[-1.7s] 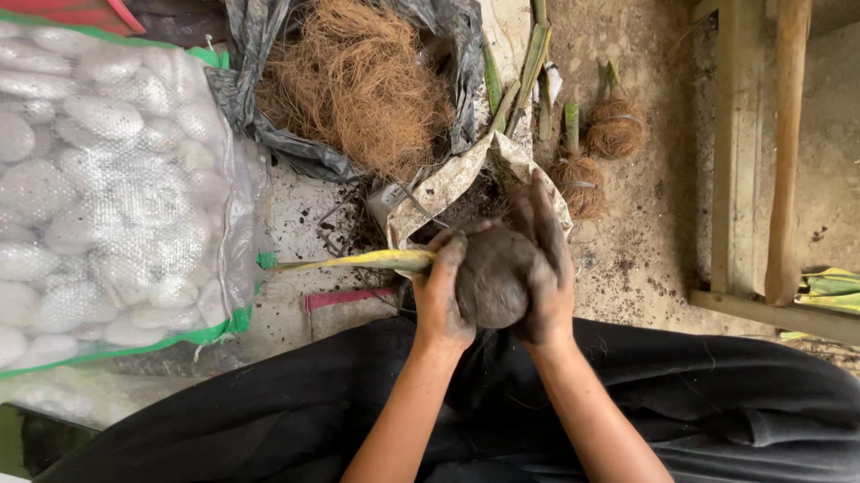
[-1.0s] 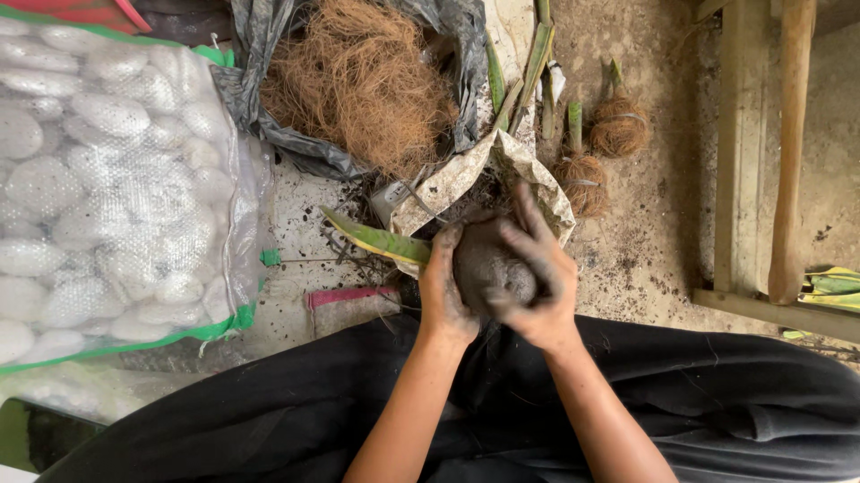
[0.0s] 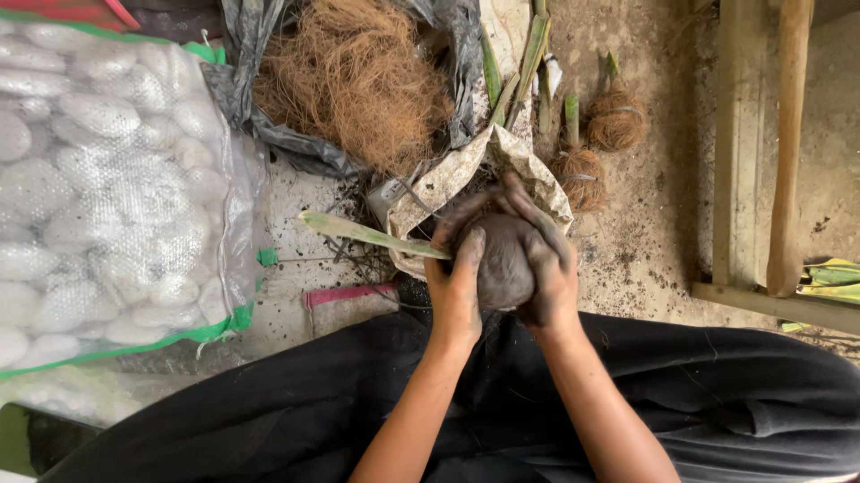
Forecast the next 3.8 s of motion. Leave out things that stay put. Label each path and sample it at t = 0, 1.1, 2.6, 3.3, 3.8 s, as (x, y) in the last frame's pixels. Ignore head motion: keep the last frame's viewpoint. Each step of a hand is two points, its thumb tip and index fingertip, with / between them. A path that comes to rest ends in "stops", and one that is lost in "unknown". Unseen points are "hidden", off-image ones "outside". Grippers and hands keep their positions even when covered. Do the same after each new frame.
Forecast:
left hand: (474, 239)/(473, 212) (473, 247)/(468, 206) (480, 240)/(492, 221) (472, 243)/(481, 221) (481, 253)/(489, 224)
right hand: (531, 243)/(511, 187) (523, 249)/(494, 206) (533, 252)/(508, 194) (532, 245)/(506, 192) (529, 245)/(492, 201)

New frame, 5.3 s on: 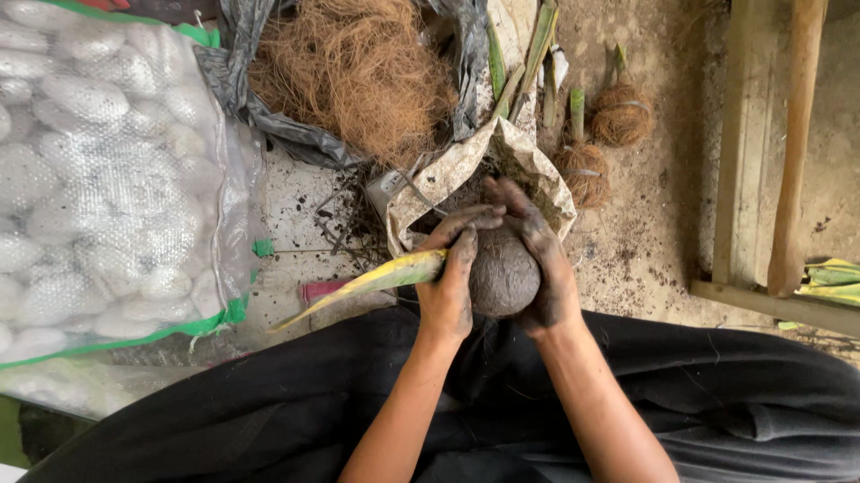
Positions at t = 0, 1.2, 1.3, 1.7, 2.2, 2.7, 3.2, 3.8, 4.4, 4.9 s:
soil ball with snake plant leaf: (500, 271) (487, 257) (483, 256) (430, 242) (417, 244) (443, 254) (425, 252) (454, 248) (470, 242) (453, 228)
clump of wet soil: hidden hidden hidden hidden hidden hidden hidden (520, 203) (585, 190) (492, 223)
left hand: (476, 234)/(492, 215) (462, 230)/(475, 209) (438, 223)/(470, 204) (381, 211)/(403, 193) (364, 219)/(389, 201) (399, 230)/(415, 213) (368, 226)/(398, 205) (400, 216)/(432, 202) (430, 216)/(437, 199) (475, 243)/(442, 192)
right hand: (533, 240)/(503, 192) (503, 273)/(499, 202) (516, 280)/(501, 203) (515, 211)/(513, 191) (485, 225)/(472, 202) (479, 236)/(500, 186) (489, 219)/(512, 188) (515, 200)/(521, 182) (587, 203)/(608, 183) (522, 279)/(516, 238)

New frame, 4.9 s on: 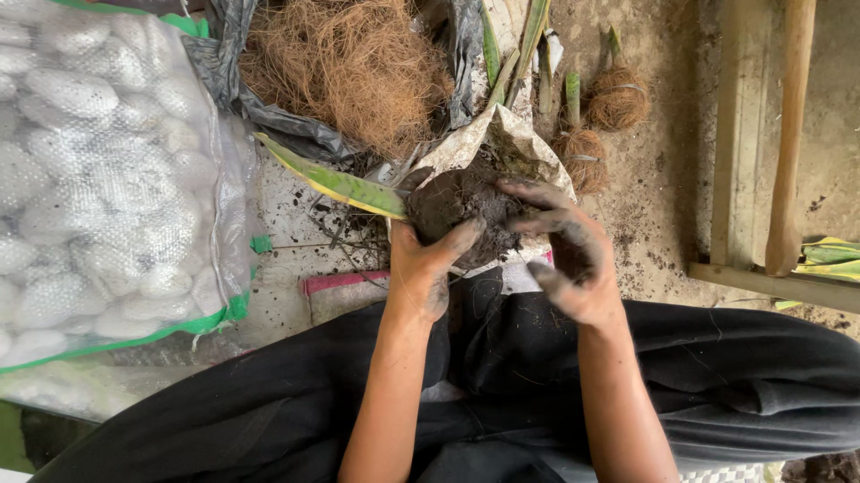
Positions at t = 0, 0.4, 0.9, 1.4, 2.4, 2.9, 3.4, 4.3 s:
soil ball with snake plant leaf: (453, 217) (465, 217) (464, 217) (473, 227) (493, 239) (488, 242) (494, 258) (500, 251)
clump of wet soil: (492, 211) (516, 214) (519, 212) (513, 226) hidden hidden hidden hidden
left hand: (475, 231)/(440, 182) (491, 241)/(472, 187) (490, 250)/(453, 186) (492, 249)/(459, 187) (489, 249)/(468, 198) (477, 218)/(470, 196) (490, 228)/(481, 202) (454, 228)/(478, 183)
right hand: (524, 266)/(516, 225) (513, 252)/(519, 188) (508, 260)/(529, 185) (508, 243)/(529, 191) (538, 223)/(546, 185) (554, 215)/(531, 181) (544, 197)/(529, 179) (617, 230)/(531, 168)

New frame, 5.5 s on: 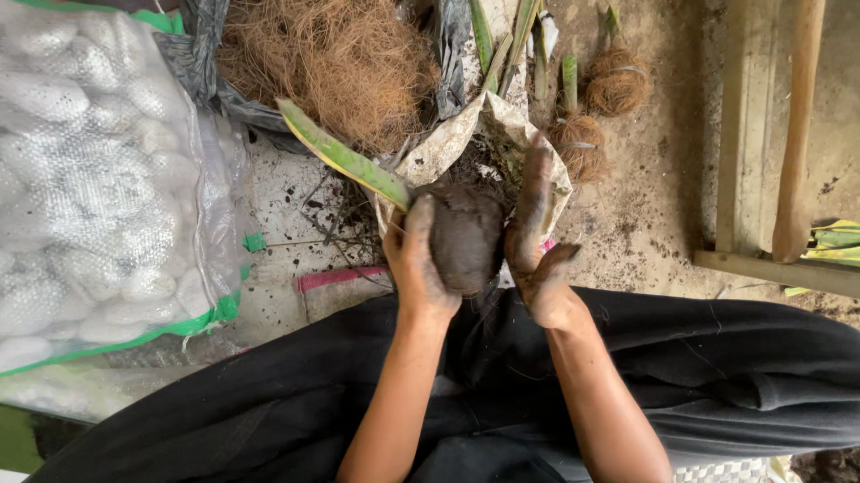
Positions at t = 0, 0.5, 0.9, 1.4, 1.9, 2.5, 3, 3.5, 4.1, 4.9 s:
soil ball with snake plant leaf: (461, 239) (454, 232) (467, 249) (491, 272) (487, 263) (480, 263) (486, 264) (487, 267) (470, 270) (498, 298)
left hand: (427, 204)/(432, 188) (423, 199)/(415, 178) (480, 221)/(472, 198) (498, 238)/(497, 239) (483, 226)/(482, 213) (481, 224)/(476, 212) (497, 224)/(493, 223) (443, 214)/(480, 212) (403, 212)/(474, 207) (459, 221)/(516, 211)
right hand: (580, 255)/(575, 152) (629, 226)/(624, 155) (732, 227)/(658, 132) (572, 224)/(565, 141) (721, 230)/(661, 132) (692, 232)/(611, 137) (633, 234)/(603, 140) (694, 163)/(606, 118) (635, 256)/(570, 169) (583, 228)/(544, 155)

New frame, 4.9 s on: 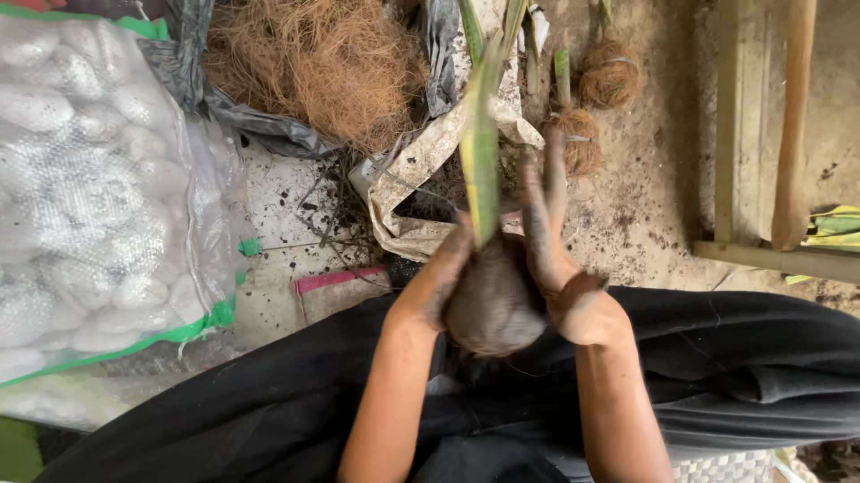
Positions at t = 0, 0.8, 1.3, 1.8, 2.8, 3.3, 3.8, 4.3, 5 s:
soil ball with snake plant leaf: (494, 295) (447, 242) (436, 232) (455, 239) (450, 235) (458, 238) (497, 260) (465, 244) (465, 256)
left hand: (452, 219)/(510, 207) (376, 196)/(414, 180) (395, 212)/(397, 188) (425, 212)/(388, 193) (429, 213)/(406, 196) (479, 217)/(458, 196) (506, 226)/(498, 215) (476, 210)/(466, 194) (444, 221)/(459, 209)
right hand: (579, 221)/(537, 150) (748, 220)/(653, 103) (713, 258)/(691, 156) (534, 278)/(534, 160) (567, 280)/(538, 132) (734, 233)/(668, 146) (698, 219)/(605, 128) (742, 224)/(677, 134) (751, 221)/(673, 116)

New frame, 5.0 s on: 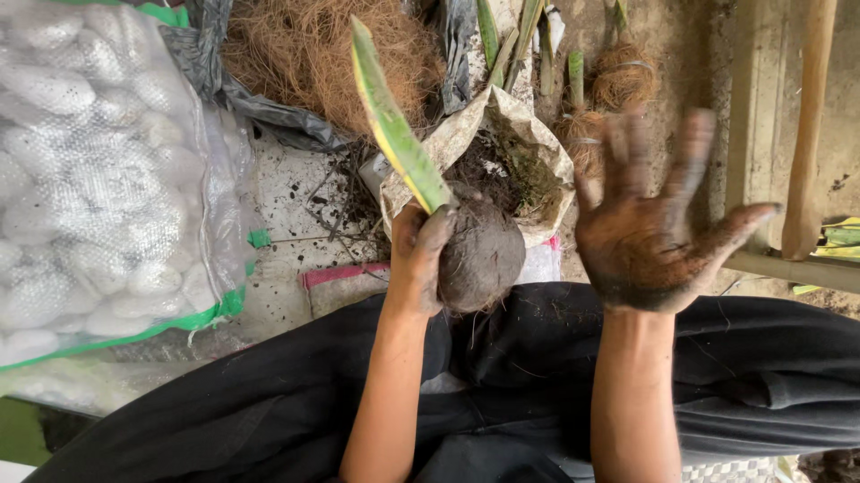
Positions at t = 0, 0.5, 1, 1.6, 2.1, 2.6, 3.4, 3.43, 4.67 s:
soil ball with snake plant leaf: (476, 255) (488, 276) (498, 296) (493, 268) (461, 242) (461, 239) (470, 243) (467, 242) (474, 250)
left hand: (456, 219)/(470, 208) (454, 214)/(491, 175) (493, 249)/(517, 206) (487, 219)/(500, 186) (423, 209)/(440, 182) (392, 209)/(421, 184) (463, 213)/(451, 195) (464, 213)/(452, 197) (435, 219)/(457, 193)
right hand: (769, 229)/(692, 121) (748, 250)/(690, 147) (662, 202)/(644, 117) (713, 249)/(663, 146) (709, 253)/(670, 154) (651, 269)/(608, 143) (632, 274)/(593, 171) (626, 276)/(590, 174) (519, 270)/(519, 164)

